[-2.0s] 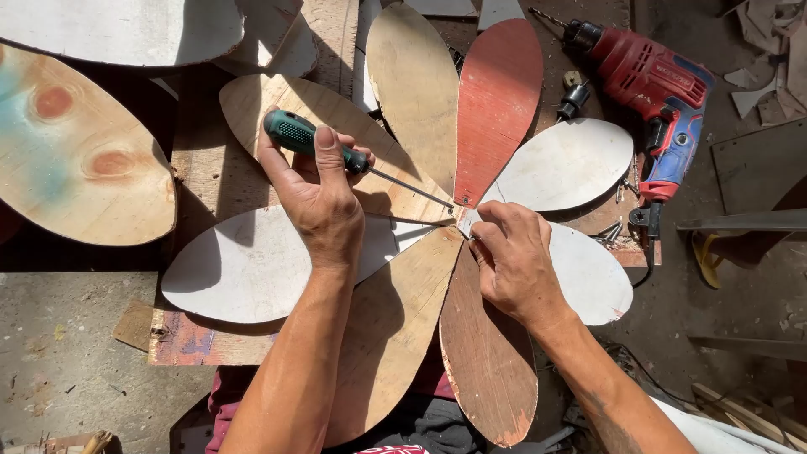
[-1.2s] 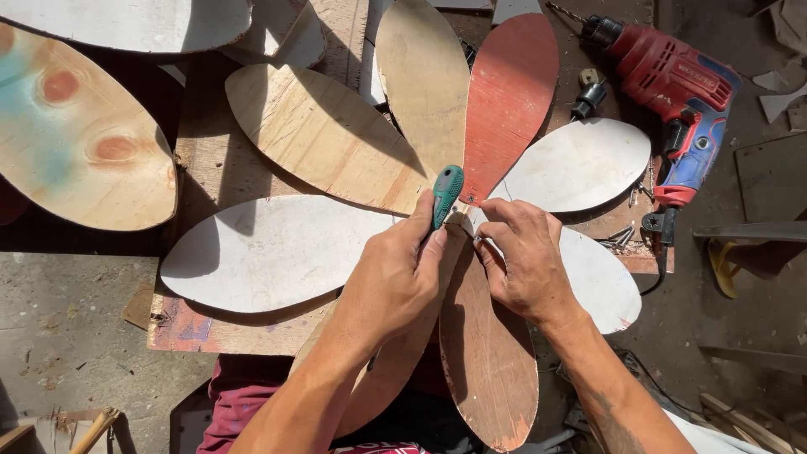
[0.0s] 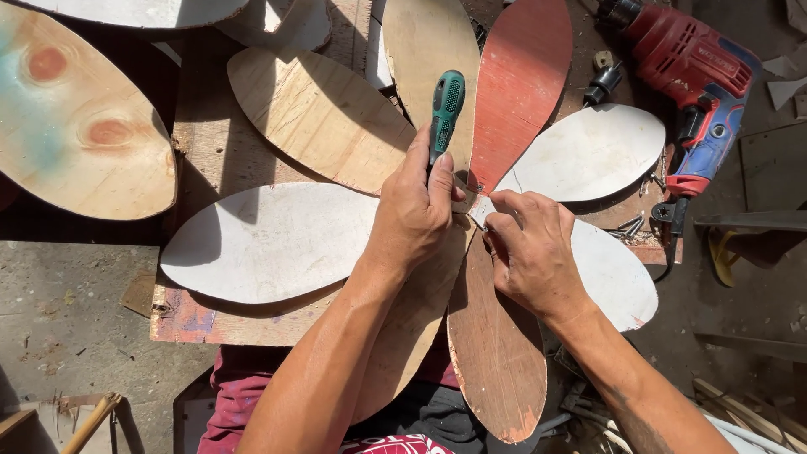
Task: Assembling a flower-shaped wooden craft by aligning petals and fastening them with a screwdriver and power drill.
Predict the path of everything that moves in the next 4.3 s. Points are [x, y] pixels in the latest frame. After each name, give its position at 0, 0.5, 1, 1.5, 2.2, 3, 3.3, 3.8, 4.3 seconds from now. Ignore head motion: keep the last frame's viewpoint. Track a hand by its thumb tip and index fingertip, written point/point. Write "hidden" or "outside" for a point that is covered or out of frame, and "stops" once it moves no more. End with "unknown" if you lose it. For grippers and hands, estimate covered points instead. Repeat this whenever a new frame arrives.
green-handled screwdriver: [440, 141] [441, 140] [443, 141] [443, 143] [440, 146] [277, 179] [332, 202] [380, 211] [482, 149]
white wooden petal: [603, 271] [597, 273] [593, 268] [593, 271] [589, 273] [625, 289] [625, 289] [625, 289] [602, 284]
small metal screw: hidden hidden hidden hidden hidden [561, 241] [560, 236] [543, 230] hidden
left hand: [447, 153]/[438, 115] [447, 155]/[438, 115] [448, 156]/[440, 117] [450, 160]/[441, 118] [450, 159]/[440, 116] [287, 196]/[284, 148] [343, 222]/[340, 199] [386, 223]/[389, 198] [465, 180]/[476, 136]
right hand: [487, 231]/[488, 226] [483, 233]/[490, 228] [485, 232]/[490, 229] [486, 233]/[490, 229] [487, 236]/[491, 231] [552, 242]/[557, 247] [554, 238]/[556, 242] [536, 236]/[548, 229] [497, 217]/[504, 215]

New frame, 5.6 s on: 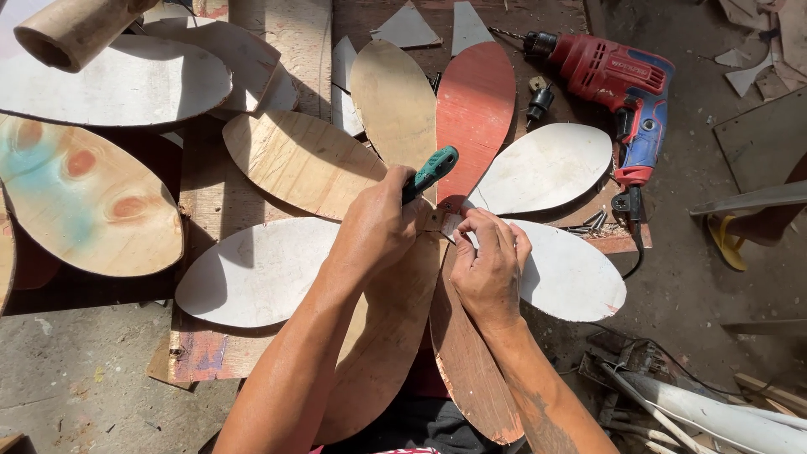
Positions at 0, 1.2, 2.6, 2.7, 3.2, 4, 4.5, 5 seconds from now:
green-handled screwdriver: [414, 188] [383, 210] [375, 237] [376, 237] [377, 235] [380, 237] [437, 158] [464, 156]
left hand: [419, 205]/[413, 181] [395, 214]/[391, 199] [387, 239]/[382, 223] [388, 238]/[384, 223] [388, 241]/[384, 226] [389, 241]/[384, 226] [451, 174]/[435, 164] [483, 178]/[463, 161]
right hand: [456, 230]/[463, 233] [454, 222]/[457, 221] [456, 222]/[457, 227] [455, 223]/[456, 227] [458, 223]/[456, 226] [457, 224]/[454, 227] [459, 229]/[476, 203] [461, 228]/[471, 203]

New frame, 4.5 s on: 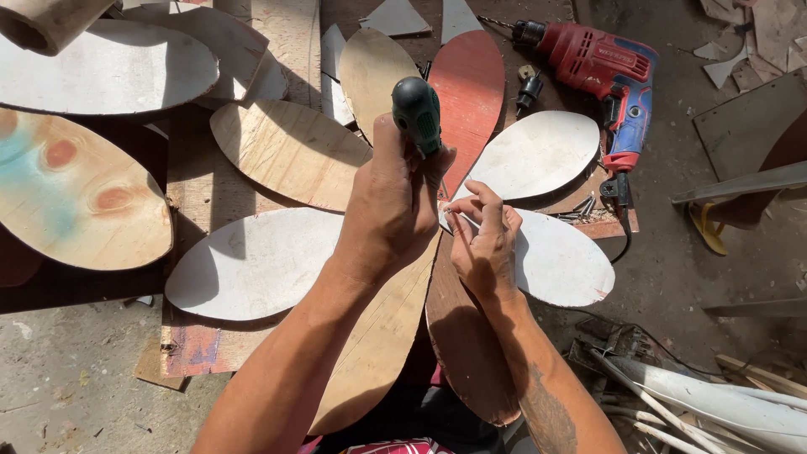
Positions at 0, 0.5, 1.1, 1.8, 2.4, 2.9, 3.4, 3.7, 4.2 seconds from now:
green-handled screwdriver: [426, 136] [453, 135] [475, 129] [541, 114] [542, 103] [522, 102] [508, 96] [505, 97] [529, 89]
left hand: [441, 152]/[424, 142] [473, 156]/[453, 139] [491, 154]/[466, 125] [558, 166]/[595, 105] [555, 144]/[589, 94] [543, 150]/[558, 114] [532, 143]/[545, 104] [527, 141]/[545, 96] [553, 155]/[562, 90]
right hand: [449, 214]/[465, 186] [451, 213]/[461, 187] [472, 228]/[457, 211] [472, 234]/[467, 235] [465, 233]/[458, 233] [470, 233]/[461, 234] [466, 232]/[458, 233] [464, 235]/[456, 235] [458, 233]/[447, 233]

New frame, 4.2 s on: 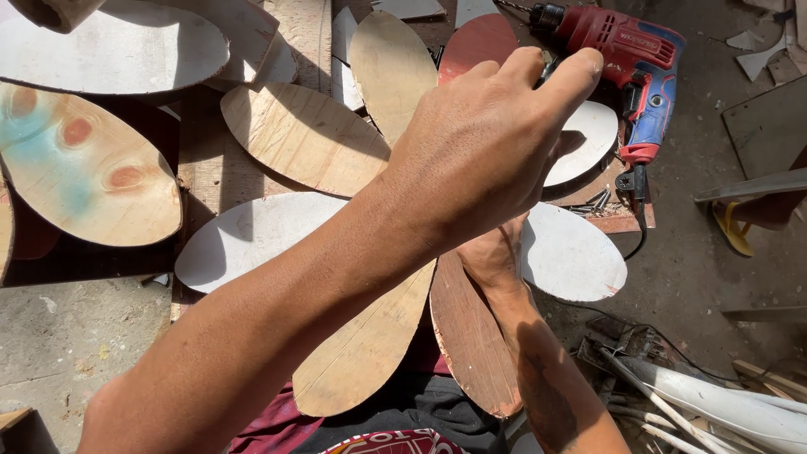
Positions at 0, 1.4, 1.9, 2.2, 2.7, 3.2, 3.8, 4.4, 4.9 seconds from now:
green-handled screwdriver: [547, 72] [407, 114] [375, 133] [403, 147] [400, 128] [430, 121] hidden hidden hidden
white wooden petal: [560, 252] [573, 246] [564, 248] [560, 248] [558, 248] [561, 249] [564, 251] [570, 252] [577, 244]
left hand: [570, 142]/[582, 73] [410, 70]/[397, 65] [371, 98]/[353, 102] [407, 117]/[386, 118] [427, 123]/[410, 122] [450, 125]/[434, 114] [490, 155]/[523, 113] [511, 162]/[498, 163] [489, 149]/[471, 159]
right hand: [469, 224]/[458, 223] [445, 198]/[448, 199] [464, 195]/[462, 193] [461, 198]/[458, 197] [456, 197]/[458, 198] [458, 200]/[458, 198] [465, 205]/[457, 213] [461, 206]/[458, 209] [484, 211]/[473, 215]

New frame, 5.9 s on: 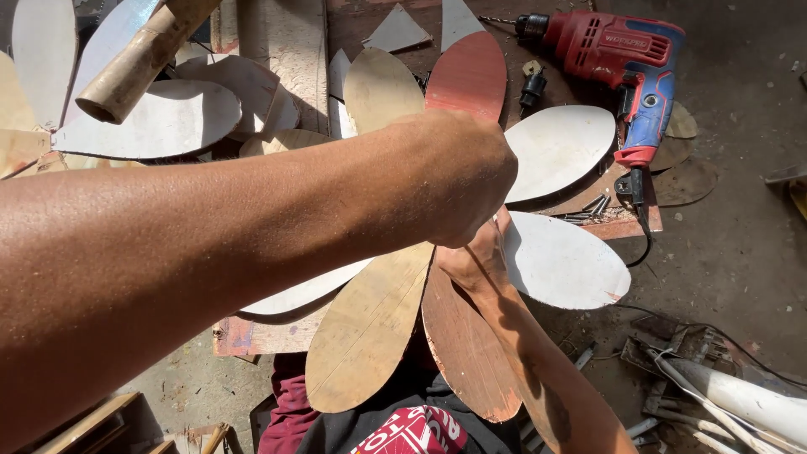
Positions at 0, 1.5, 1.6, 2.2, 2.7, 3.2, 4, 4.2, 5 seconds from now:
left hand: [448, 214]/[448, 217] [464, 204]/[454, 236] [470, 226]/[460, 234] [429, 227]/[437, 216] [457, 235]/[452, 227] [476, 237]/[474, 234] [458, 217]/[462, 230] [458, 244]/[455, 241] [462, 213]/[465, 214]
right hand: [499, 230]/[493, 237] [510, 241]/[508, 252] [510, 239]/[509, 251] [508, 240]/[508, 252] [511, 242]/[512, 256] [517, 234]/[519, 249] [508, 237]/[512, 254] [505, 235]/[511, 252] [463, 238]/[470, 261]

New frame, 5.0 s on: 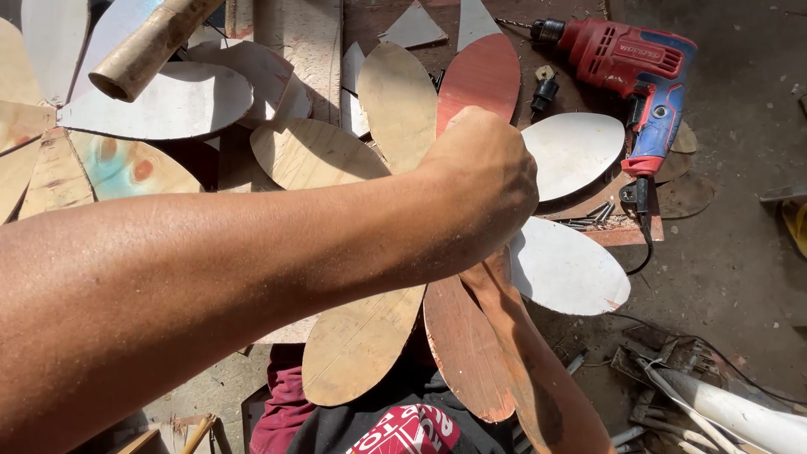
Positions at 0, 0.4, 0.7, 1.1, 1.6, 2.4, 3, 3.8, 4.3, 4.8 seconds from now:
green-handled screwdriver: hidden hidden hidden hidden hidden hidden [426, 196] [435, 201] [447, 199] [445, 199]
white wooden petal: [559, 265] [561, 267] [558, 267] [557, 268] [559, 272] [537, 260] stops
small metal screw: hidden hidden hidden hidden hidden hidden [376, 226] [383, 224] [393, 227] [392, 226]
left hand: [471, 202]/[474, 204] [478, 207]/[464, 214] [456, 207]/[451, 212] [463, 217]/[458, 206] [519, 230]/[512, 218] [494, 206]/[577, 65] [441, 241]/[424, 200] [428, 225]/[439, 219] [437, 231]/[436, 222] [435, 229]/[437, 220]
right hand: [466, 231]/[472, 254] [439, 222]/[456, 235] [444, 226]/[450, 225] [444, 226]/[457, 223] [437, 222]/[451, 225] [508, 193]/[576, 87] [476, 181]/[433, 162] [456, 206]/[445, 157] [472, 209]/[465, 172] [449, 174]/[489, 179]

